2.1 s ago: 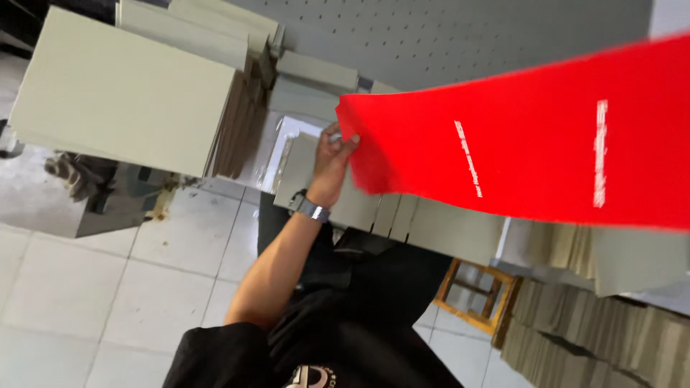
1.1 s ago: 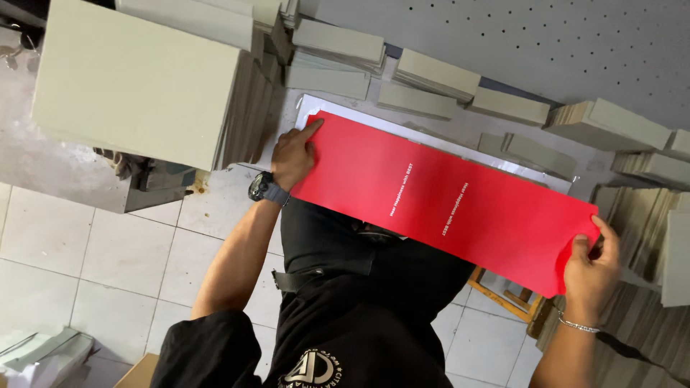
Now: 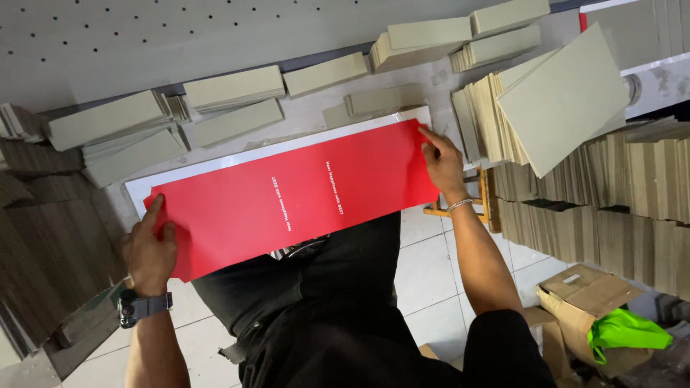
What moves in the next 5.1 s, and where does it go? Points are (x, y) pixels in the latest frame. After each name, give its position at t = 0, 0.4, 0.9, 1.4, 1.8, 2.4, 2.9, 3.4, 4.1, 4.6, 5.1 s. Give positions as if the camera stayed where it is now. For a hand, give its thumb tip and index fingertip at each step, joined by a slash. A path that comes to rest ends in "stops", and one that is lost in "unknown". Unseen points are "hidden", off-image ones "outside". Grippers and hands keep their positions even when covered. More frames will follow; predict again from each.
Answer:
red printed cover sheet: (307, 196) (305, 194) (308, 188) (307, 194) (306, 190) (303, 191) (298, 182) (313, 111) outside outside hidden
narrow grey cardboard strip: hidden hidden hidden hidden hidden hidden hidden hidden (254, 114) (255, 117) (304, 199)
narrow grey cardboard strip: hidden hidden hidden hidden hidden hidden hidden hidden (384, 94) (389, 93) (331, 196)
left hand: (166, 225)/(158, 195) (180, 211)/(161, 196) (197, 206)/(160, 193) (193, 208)/(159, 195) (194, 208)/(161, 194) (238, 252)/(190, 218) (161, 239)/(159, 227) unknown
right hand: (428, 145)/(421, 127) (418, 143)/(423, 123) (220, 209)/(218, 172) (364, 157)/(384, 127) (274, 186)/(282, 152) (355, 210)/(377, 160) (440, 160)/(440, 151) unknown

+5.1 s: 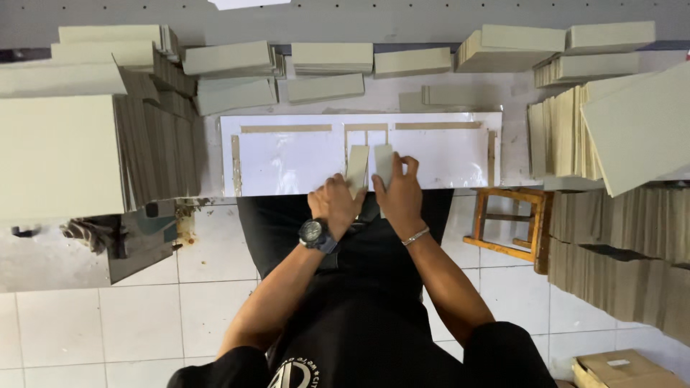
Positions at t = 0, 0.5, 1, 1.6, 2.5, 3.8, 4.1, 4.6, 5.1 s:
narrow grey cardboard strip: (384, 172) (379, 181) (378, 165) (377, 161) stops
large grey cardboard panel: (644, 129) (644, 129) (644, 129) (644, 129) (677, 131) (446, 176) (439, 163) stops
large grey cardboard panel: hidden hidden hidden hidden hidden (299, 75) (275, 164) (296, 168) (293, 169)
left hand: (364, 191)/(343, 186) (356, 225)/(359, 168) (359, 207)/(357, 152) (357, 205)/(358, 152) (532, 177)/(538, 151) (320, 143)/(309, 138) (298, 202)/(290, 192) (320, 202)/(316, 197) (321, 197)/(318, 199)
right hand: (376, 175)/(397, 154) (373, 175)/(378, 148) (371, 156)/(373, 133) (471, 145)/(513, 113) (667, 178)/(653, 162) (460, 208)/(464, 204) (448, 189)/(452, 188) (446, 200)/(447, 206) (331, 176)/(335, 148)

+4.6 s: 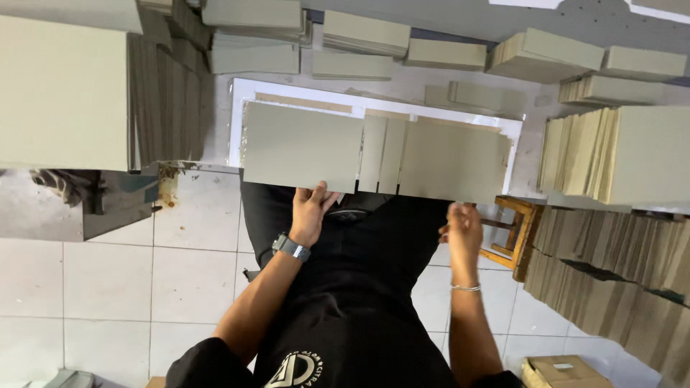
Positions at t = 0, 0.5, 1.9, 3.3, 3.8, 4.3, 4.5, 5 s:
red printed cover sheet: hidden hidden outside outside outside (405, 172) (385, 169) (377, 165)
left hand: (323, 186)/(318, 181) (326, 182)/(322, 183) (341, 129)/(334, 107) (331, 124)/(336, 114) (358, 25)/(331, 19) (257, 141)/(259, 113) (246, 136)/(253, 109) (243, 135)/(250, 107)
right hand: (453, 204)/(452, 209) (343, 162)/(353, 134) (317, 29)/outside outside unknown

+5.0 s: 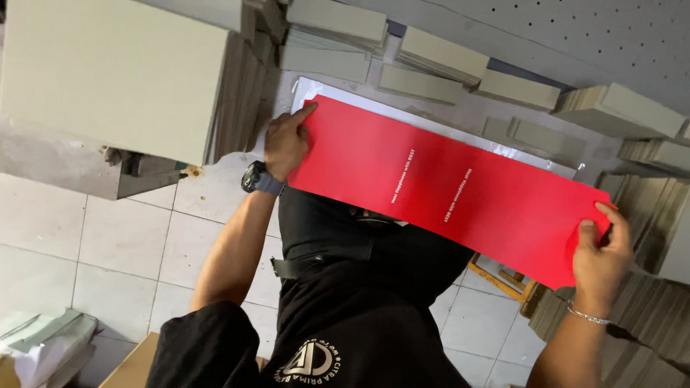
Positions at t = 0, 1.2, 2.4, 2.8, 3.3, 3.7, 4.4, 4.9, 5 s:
red printed cover sheet: (433, 188) (432, 183) (431, 177) (430, 178) (435, 182) (432, 181) outside outside hidden
left hand: (300, 129)/(312, 103) (297, 132)/(307, 108) (333, 130)/(317, 104) (332, 132)/(317, 104) (348, 165)/(332, 120) (312, 179)/(329, 157) outside (462, 48)/(472, 10) (445, 67)/(450, 38)
right hand: (590, 223)/(597, 206) (553, 198)/(561, 182) (519, 189)/(557, 179) (401, 155)/(431, 130) (430, 195)/(475, 166) (522, 239)/(534, 226) outside outside (600, 116)/(622, 103)

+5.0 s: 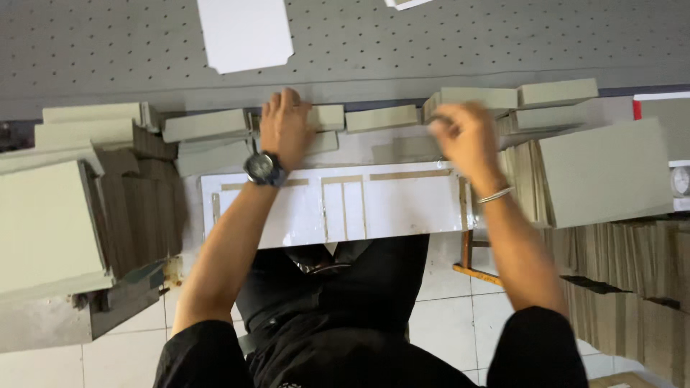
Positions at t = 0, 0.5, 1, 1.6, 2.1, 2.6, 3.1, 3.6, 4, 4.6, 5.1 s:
narrow grey cardboard strip: hidden (310, 144) (325, 209) (330, 227) (333, 216) stops
narrow grey cardboard strip: hidden (425, 143) (373, 216) (351, 230) (354, 215) stops
large grey cardboard panel: (604, 172) (604, 172) (604, 172) (604, 172) (604, 172) (604, 172) (620, 193) (646, 323) (622, 304) (420, 222) (412, 215)
large grey cardboard panel: hidden hidden hidden hidden hidden hidden hidden (599, 170) (573, 167) (267, 230) (274, 223)
left hand: (314, 132)/(306, 111) (298, 153)/(293, 141) (322, 215)/(318, 225) (333, 271)/(328, 224) (337, 255)/(331, 214) (450, 228)/(457, 193) (551, 172)/(568, 150) (563, 216)/(571, 185) (474, 187)/(563, 186) (248, 267)/(277, 257) (258, 259)/(283, 250)
right hand: (439, 126)/(448, 112) (429, 153)/(427, 137) (367, 210)/(383, 199) (339, 232)/(344, 204) (343, 218)/(348, 190) (590, 230)/(641, 209) (614, 244)/(617, 226) (612, 349)/(650, 352) (589, 335)/(613, 324) (418, 242)/(398, 227) (417, 244)/(392, 224)

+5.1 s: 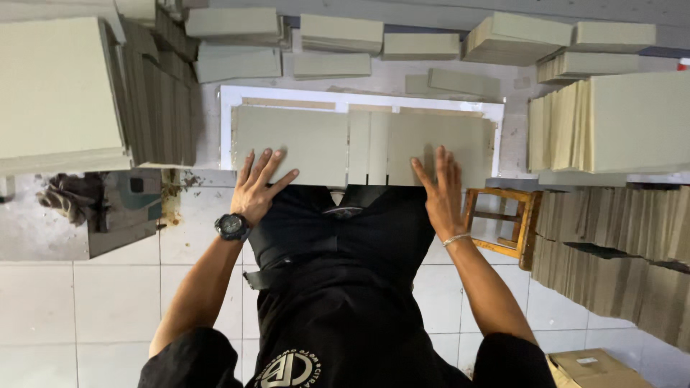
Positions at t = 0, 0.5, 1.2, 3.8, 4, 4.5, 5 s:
red printed cover sheet: hidden hidden hidden (390, 148) (372, 153) (366, 152) (365, 153)
left hand: (272, 181)/(299, 172) (273, 176)/(299, 164) (330, 141)/(317, 102) (239, 133)/(240, 106) (235, 133)/(239, 108) stops
right hand: (435, 187)/(414, 161) (328, 159)/(335, 128) (385, 75)/(408, 39) unknown

